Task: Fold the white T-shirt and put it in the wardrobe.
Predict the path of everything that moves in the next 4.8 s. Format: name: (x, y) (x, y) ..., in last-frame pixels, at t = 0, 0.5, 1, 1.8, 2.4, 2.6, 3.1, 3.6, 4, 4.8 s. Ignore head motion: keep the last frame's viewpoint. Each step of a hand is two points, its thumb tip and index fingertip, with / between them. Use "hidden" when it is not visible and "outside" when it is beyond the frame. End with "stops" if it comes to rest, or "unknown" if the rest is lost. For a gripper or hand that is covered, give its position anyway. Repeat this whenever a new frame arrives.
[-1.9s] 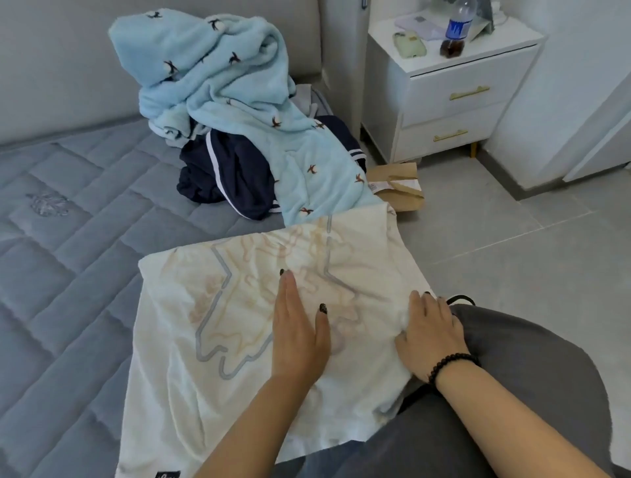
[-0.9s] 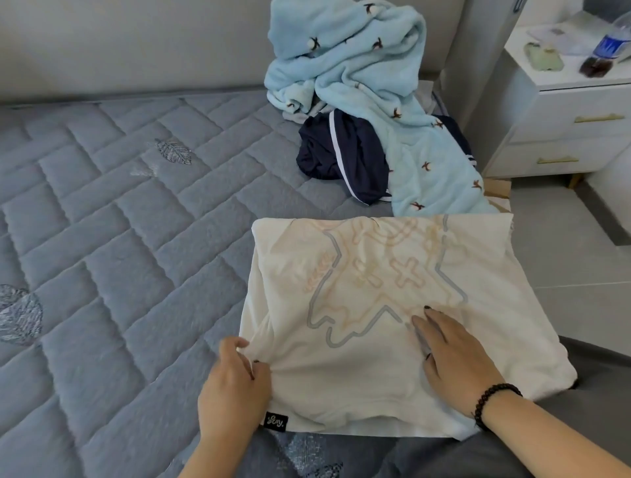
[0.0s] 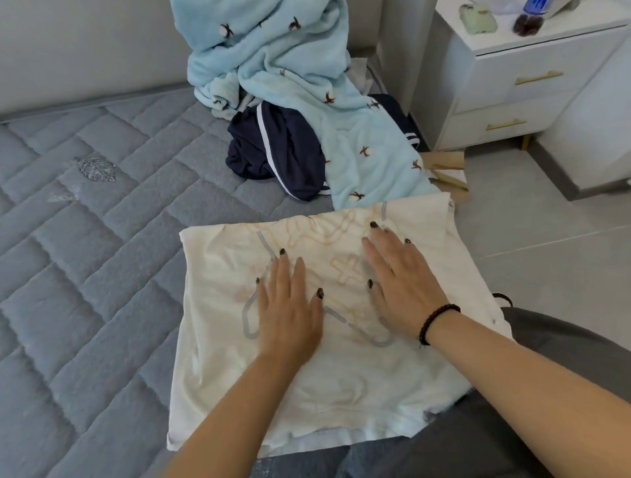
white T-shirt: (330, 320) (330, 320) (325, 300) (346, 300) (328, 313) (307, 325) (306, 318) (306, 322) (309, 330) (302, 267)
left hand: (316, 292)/(297, 265) (337, 304)/(317, 275) (481, 342)/(518, 319) (480, 334)/(468, 350) (303, 341)/(309, 324) (246, 373)/(254, 371) (249, 376)/(245, 390) (224, 386)/(226, 408) (255, 402)/(215, 379) (217, 244)/(232, 243)
right hand: (375, 283)/(370, 245) (395, 237)/(401, 201) (428, 221)/(444, 203) (473, 188)/(473, 178) (383, 142)/(386, 144) (281, 176)/(286, 174) (349, 286)/(359, 270) (372, 377)/(382, 359) (387, 402)/(396, 391) (403, 242)/(384, 227)

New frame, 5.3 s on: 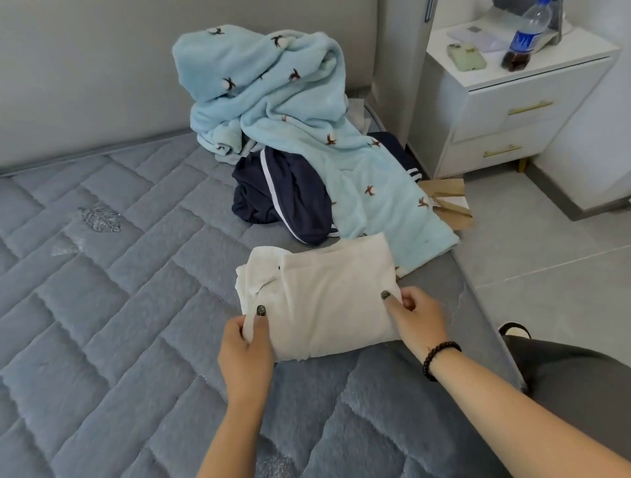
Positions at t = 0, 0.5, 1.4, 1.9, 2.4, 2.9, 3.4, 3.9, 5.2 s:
white T-shirt: (320, 301) (318, 311) (311, 304) (314, 301) (310, 304) (316, 299) (316, 299) (321, 320) outside
left hand: (258, 309)/(260, 320) (247, 323)/(235, 320) (259, 276)/(245, 287) (265, 256)/(248, 280) (238, 288)/(233, 282) (240, 274)/(230, 255) (295, 296)/(240, 286) (281, 312)/(273, 321) outside
right hand: (384, 293)/(387, 304) (387, 293)/(389, 300) (363, 241)/(368, 242) (343, 277)/(332, 253) (324, 306)/(321, 275) (336, 300)/(326, 272) (348, 307)/(364, 267) (364, 305)/(374, 303) outside

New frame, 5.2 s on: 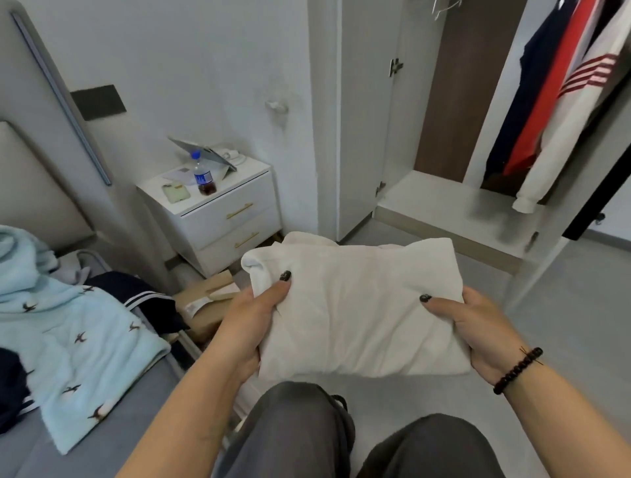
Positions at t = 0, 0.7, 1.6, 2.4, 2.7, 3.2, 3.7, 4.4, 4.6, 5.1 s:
white T-shirt: (357, 307) (405, 108) outside outside outside outside outside outside outside outside
left hand: (290, 279)/(295, 277) (359, 101)/(360, 110) outside outside outside outside outside outside outside outside
right hand: (421, 300)/(417, 286) (454, 122)/(451, 116) outside outside outside outside outside outside outside outside

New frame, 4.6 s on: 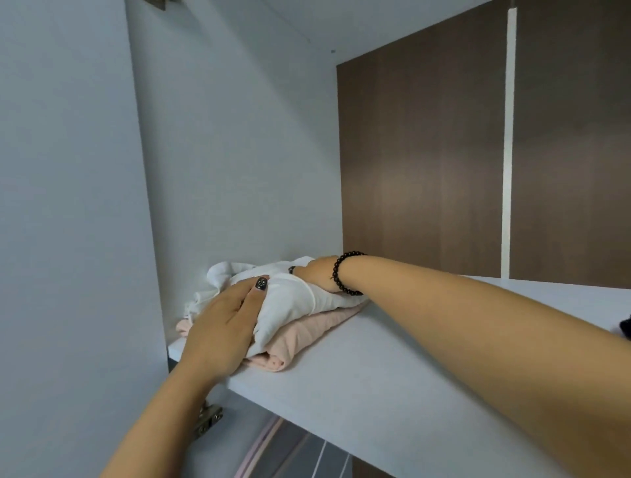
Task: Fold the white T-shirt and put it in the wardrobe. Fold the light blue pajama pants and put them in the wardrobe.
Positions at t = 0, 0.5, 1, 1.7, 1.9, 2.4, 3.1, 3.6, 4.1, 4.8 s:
left hand: (262, 291)/(276, 286) (203, 277)/(235, 280) outside unknown
right hand: (290, 267)/(303, 272) (280, 240)/(292, 250) outside/(43, 359) unknown

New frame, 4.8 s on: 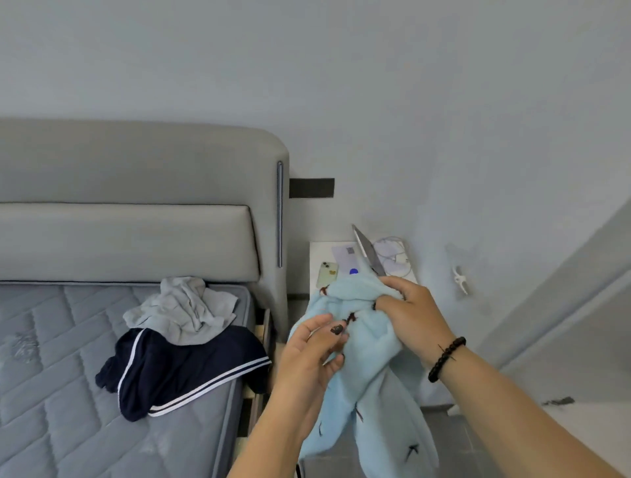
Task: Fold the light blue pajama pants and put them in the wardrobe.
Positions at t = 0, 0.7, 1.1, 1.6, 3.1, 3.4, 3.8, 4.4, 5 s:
light blue pajama pants: (365, 360) outside outside outside outside outside outside hidden hidden
left hand: (347, 332)/(337, 319) (446, 470)/(469, 466) outside unknown
right hand: (379, 306)/(362, 298) (623, 442)/(576, 415) outside unknown

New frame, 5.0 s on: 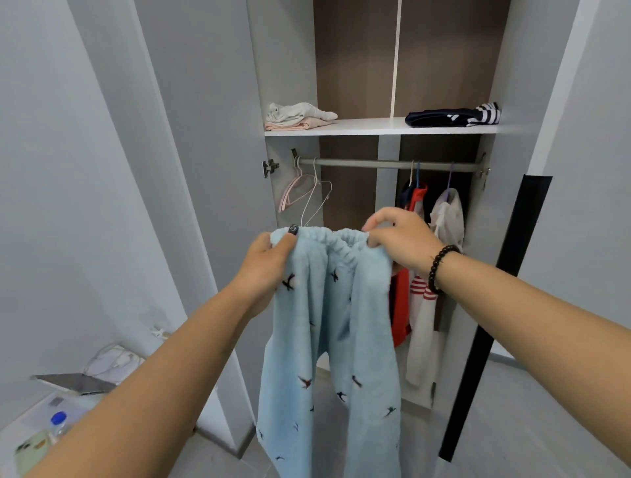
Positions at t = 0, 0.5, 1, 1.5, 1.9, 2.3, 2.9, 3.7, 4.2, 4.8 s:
light blue pajama pants: (330, 355) (337, 340) (346, 363) (313, 363) (279, 378) (275, 365) (287, 362) outside outside hidden
left hand: (299, 224)/(299, 238) (347, 244)/(317, 187) (325, 276)/(321, 234) (267, 262)/(262, 235) (204, 296)/(222, 269) (190, 289)/(190, 278) (212, 257)/(229, 255) outside unknown
right hand: (370, 238)/(364, 231) (347, 225)/(338, 207) (353, 304)/(348, 286) (346, 297)/(375, 285) (272, 274)/(291, 260) (244, 258)/(292, 239) (287, 238)/(313, 231) outside outside unknown

